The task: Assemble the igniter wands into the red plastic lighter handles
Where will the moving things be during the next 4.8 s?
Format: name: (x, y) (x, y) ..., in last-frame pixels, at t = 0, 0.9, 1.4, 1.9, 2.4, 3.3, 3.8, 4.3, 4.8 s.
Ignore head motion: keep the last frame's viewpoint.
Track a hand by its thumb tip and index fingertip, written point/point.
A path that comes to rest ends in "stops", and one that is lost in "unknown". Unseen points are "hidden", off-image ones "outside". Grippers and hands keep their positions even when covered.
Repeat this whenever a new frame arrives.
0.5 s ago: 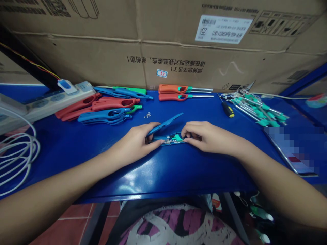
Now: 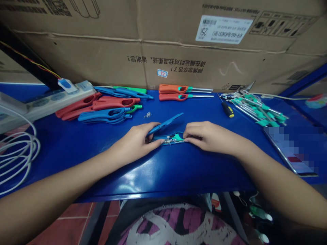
blue plastic lighter handle cover: (165, 124) (165, 124) (165, 124) (170, 136) (168, 137) (170, 139) (170, 139) (170, 129) (169, 137)
blue lighter handle half with green igniter wand: (172, 140) (172, 139) (172, 139) (174, 141) (173, 141) (173, 143) (172, 141) (172, 132) (171, 139)
left hand: (164, 140)/(163, 127) (164, 140)/(163, 129) (166, 140)/(164, 128) (167, 144)/(169, 134) (165, 144)/(169, 134) (164, 146)/(166, 138) (164, 146)/(166, 139) (163, 137)/(165, 127) (166, 144)/(158, 140)
right hand: (187, 140)/(186, 143) (186, 140)/(185, 143) (186, 140)/(185, 141) (182, 142)/(174, 125) (181, 142)/(173, 131) (180, 145)/(175, 132) (180, 144)/(179, 139) (185, 133)/(186, 131) (183, 140)/(180, 135)

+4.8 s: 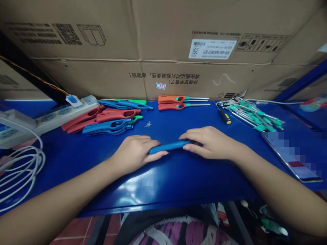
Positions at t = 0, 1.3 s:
blue plastic lighter handle cover: (169, 146) (166, 138)
blue lighter handle half with green igniter wand: (171, 148) (170, 140)
left hand: (166, 153)/(158, 149) (161, 145)/(160, 141)
right hand: (182, 148)/(180, 143) (188, 142)/(186, 130)

